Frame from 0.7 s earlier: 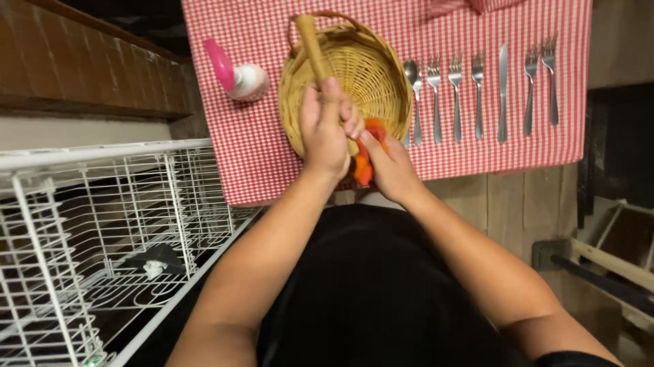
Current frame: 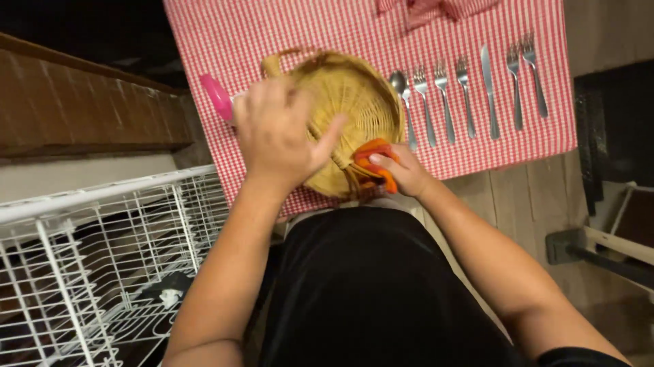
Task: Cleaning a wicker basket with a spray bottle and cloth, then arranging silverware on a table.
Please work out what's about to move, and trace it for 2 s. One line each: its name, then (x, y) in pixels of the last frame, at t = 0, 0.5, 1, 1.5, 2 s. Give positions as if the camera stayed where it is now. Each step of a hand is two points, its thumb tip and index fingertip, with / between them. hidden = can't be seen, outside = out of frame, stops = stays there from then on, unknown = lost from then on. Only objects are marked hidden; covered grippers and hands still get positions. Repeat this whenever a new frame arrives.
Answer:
round wicker basket with handle: (337, 120) (311, 140) (290, 151) stops
orange cloth: (375, 163) (404, 85) (371, 138) (378, 136) (373, 133)
left hand: (337, 105)/(297, 110) (360, 173)/(324, 182) (338, 161)/(319, 168) (341, 162)/(322, 170) (334, 155)/(317, 165)
right hand: (372, 157)/(358, 154) (421, 67)/(396, 64) (366, 133)/(355, 117) (377, 120)/(367, 117) (373, 126)/(364, 119)

